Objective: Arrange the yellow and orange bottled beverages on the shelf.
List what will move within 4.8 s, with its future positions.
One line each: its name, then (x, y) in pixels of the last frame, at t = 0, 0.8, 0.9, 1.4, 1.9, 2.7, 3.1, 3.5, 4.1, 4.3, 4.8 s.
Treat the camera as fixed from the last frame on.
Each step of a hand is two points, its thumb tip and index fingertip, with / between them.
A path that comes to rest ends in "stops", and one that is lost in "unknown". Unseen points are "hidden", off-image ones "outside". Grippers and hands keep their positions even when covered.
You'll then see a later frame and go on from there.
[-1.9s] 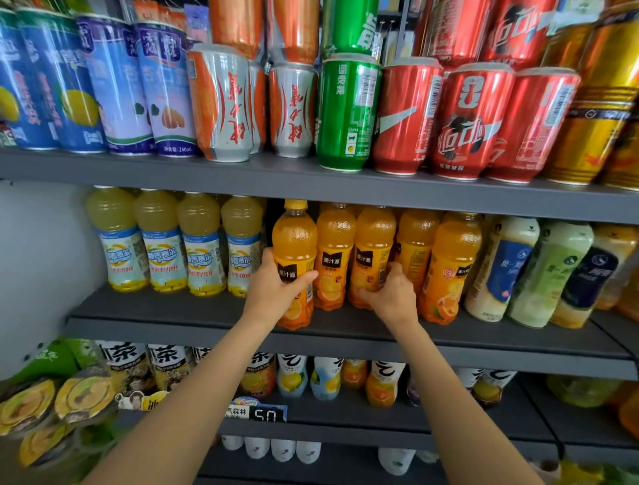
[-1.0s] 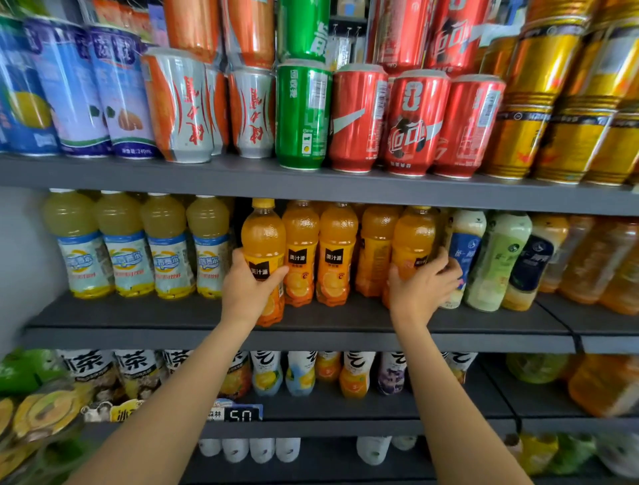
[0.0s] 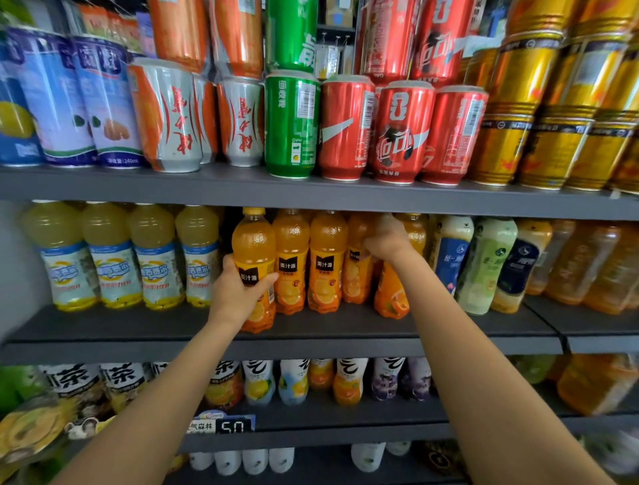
orange juice bottle with yellow cap: (401, 268) (401, 268) (401, 268) (401, 268) (401, 268) (401, 268) (404, 262) (366, 266) stops
left hand: (276, 271)/(245, 254) (275, 271)/(243, 252) (276, 271)/(244, 251) (276, 271)/(245, 251) (276, 270)/(245, 251) (276, 271)/(244, 252) (275, 270)/(242, 253) (276, 271)/(242, 253) (277, 271)/(243, 253) (276, 270)/(242, 252) (267, 272)/(230, 253)
right hand: (366, 241)/(370, 225) (353, 284)/(367, 272) (355, 282)/(369, 271) (346, 284)/(365, 272) (342, 284)/(359, 265) (344, 280)/(364, 266) (386, 278)/(426, 267) (345, 293)/(375, 275) (343, 289)/(375, 276) (342, 290)/(376, 276) (304, 273)/(328, 261)

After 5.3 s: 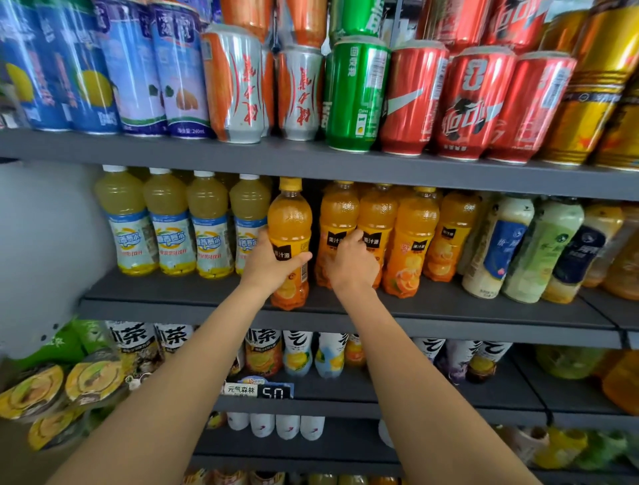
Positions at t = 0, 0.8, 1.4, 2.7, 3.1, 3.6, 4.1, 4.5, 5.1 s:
orange juice bottle with yellow cap: (290, 244) (351, 252) (368, 250) (371, 251) (448, 262) (448, 246) stops
orange juice bottle with yellow cap: (451, 237) (450, 237) (447, 234) (420, 229) hidden hidden hidden hidden hidden
left hand: (310, 252)/(280, 226) (375, 262)/(349, 236) (392, 259)/(357, 232) (397, 262)/(360, 233) (480, 275)/(444, 245) (425, 279)/(410, 268) (424, 268)/(387, 259) (420, 273)/(388, 257) (429, 276)/(394, 249)
right hand: (329, 249)/(354, 239) (405, 270)/(430, 261) (435, 253)/(467, 244) (432, 270)/(441, 255) (457, 288)/(445, 257) (441, 274)/(447, 250) (429, 275)/(449, 256) (435, 275)/(450, 255) (437, 276)/(449, 253)

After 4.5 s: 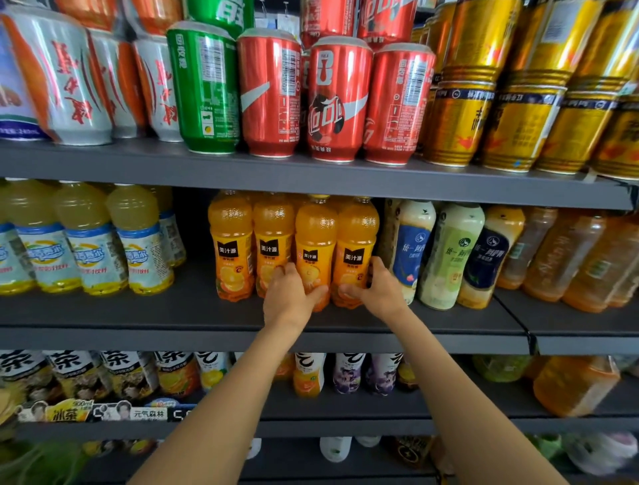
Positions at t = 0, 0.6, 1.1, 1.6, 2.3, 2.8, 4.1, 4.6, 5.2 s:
left hand: (324, 283)/(295, 266) (332, 286)/(300, 258) (328, 285)/(294, 257) (329, 285)/(290, 262) (321, 286)/(288, 253) (317, 285)/(284, 252) (282, 266)/(254, 255) (277, 273)/(247, 262) (279, 273)/(245, 264)
right hand: (341, 285)/(361, 262) (342, 285)/(359, 260) (344, 285)/(362, 261) (346, 286)/(364, 262) (340, 286)/(362, 268) (335, 284)/(357, 267) (301, 273)/(322, 270) (299, 274)/(322, 272) (301, 284)/(320, 284)

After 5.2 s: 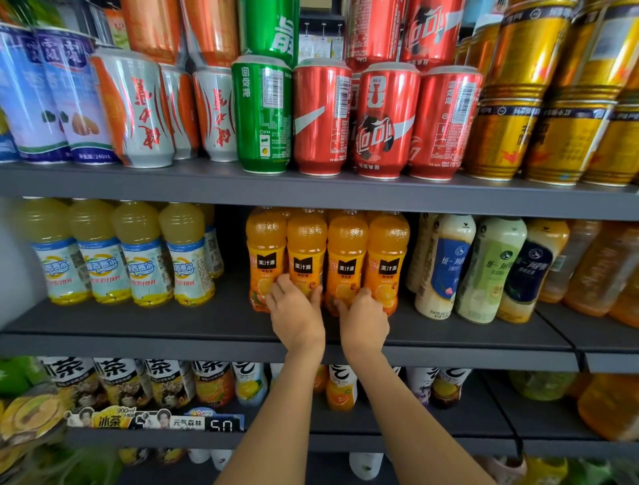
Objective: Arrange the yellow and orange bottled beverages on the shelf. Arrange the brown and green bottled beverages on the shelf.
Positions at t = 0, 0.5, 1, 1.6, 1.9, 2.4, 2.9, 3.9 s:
brown tea bottle with orange label: (606, 268) (606, 268) (606, 268) (606, 268) (606, 268) (606, 268) (606, 268) (637, 269)
left hand: (318, 285)/(285, 276) (283, 299)/(245, 277) (290, 303)/(247, 279) (291, 311)/(256, 289) (297, 308)/(263, 290) (307, 303)/(283, 294) (367, 331)/(352, 297) (552, 311)/(549, 288)
right hand: (340, 296)/(358, 296) (368, 298)/(402, 289) (368, 301)/(395, 297) (371, 306)/(397, 297) (373, 311)/(397, 299) (371, 304)/(396, 295) (382, 308)/(401, 299) (626, 300)/outside

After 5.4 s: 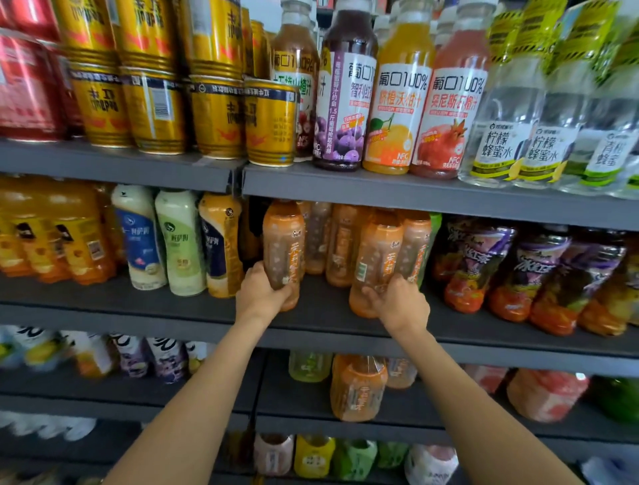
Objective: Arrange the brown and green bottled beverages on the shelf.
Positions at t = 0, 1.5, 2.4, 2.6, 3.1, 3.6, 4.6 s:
brown tea bottle with orange label: (284, 254) (268, 254) (271, 257) (284, 259) (297, 257) (298, 256) (306, 257)
brown tea bottle with orange label: (376, 263) (385, 262) (385, 262) (385, 262) (385, 262) (383, 260) (346, 258)
brown tea bottle with orange label: (316, 236) (295, 235) (318, 244) (318, 244) (318, 244) (318, 244) hidden
left hand: (295, 282)/(272, 266) (275, 286)/(258, 262) (278, 289)/(263, 264) (293, 289)/(275, 264) (305, 286)/(282, 262) (308, 286)/(286, 262) (308, 286)/(299, 262)
right hand: (368, 284)/(390, 289) (281, 248)/(296, 240) (300, 263)/(332, 251) (321, 267)/(343, 257) (345, 268)/(355, 258) (371, 261)/(409, 249) (337, 287)/(348, 272)

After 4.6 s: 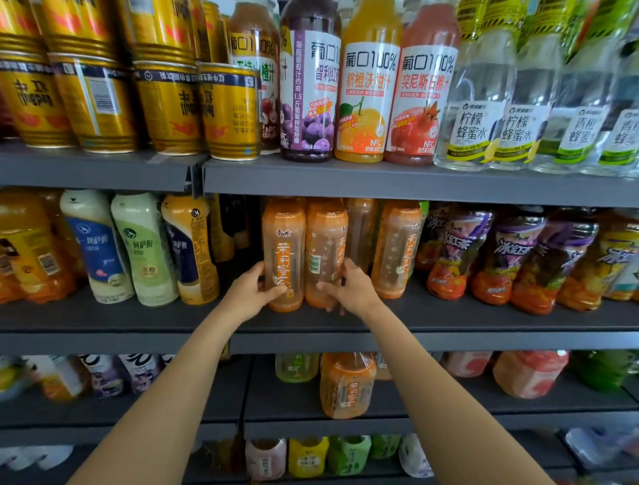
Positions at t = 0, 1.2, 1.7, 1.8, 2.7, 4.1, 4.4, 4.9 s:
brown tea bottle with orange label: (396, 250) (396, 250) (396, 250) (396, 250) (396, 250) (365, 253) (365, 250) (368, 248)
left hand: (287, 286)/(277, 260) (335, 289)/(305, 259) (339, 278)/(305, 246) (340, 274)/(304, 243) (340, 275)/(304, 246) (296, 286)/(261, 263) stops
right hand: (317, 284)/(328, 268) (343, 255)/(368, 241) (343, 255)/(375, 244) (344, 253)/(373, 245) (352, 252)/(372, 241) (352, 286)/(375, 269) (347, 281)/(379, 267) (325, 275)/(345, 258)

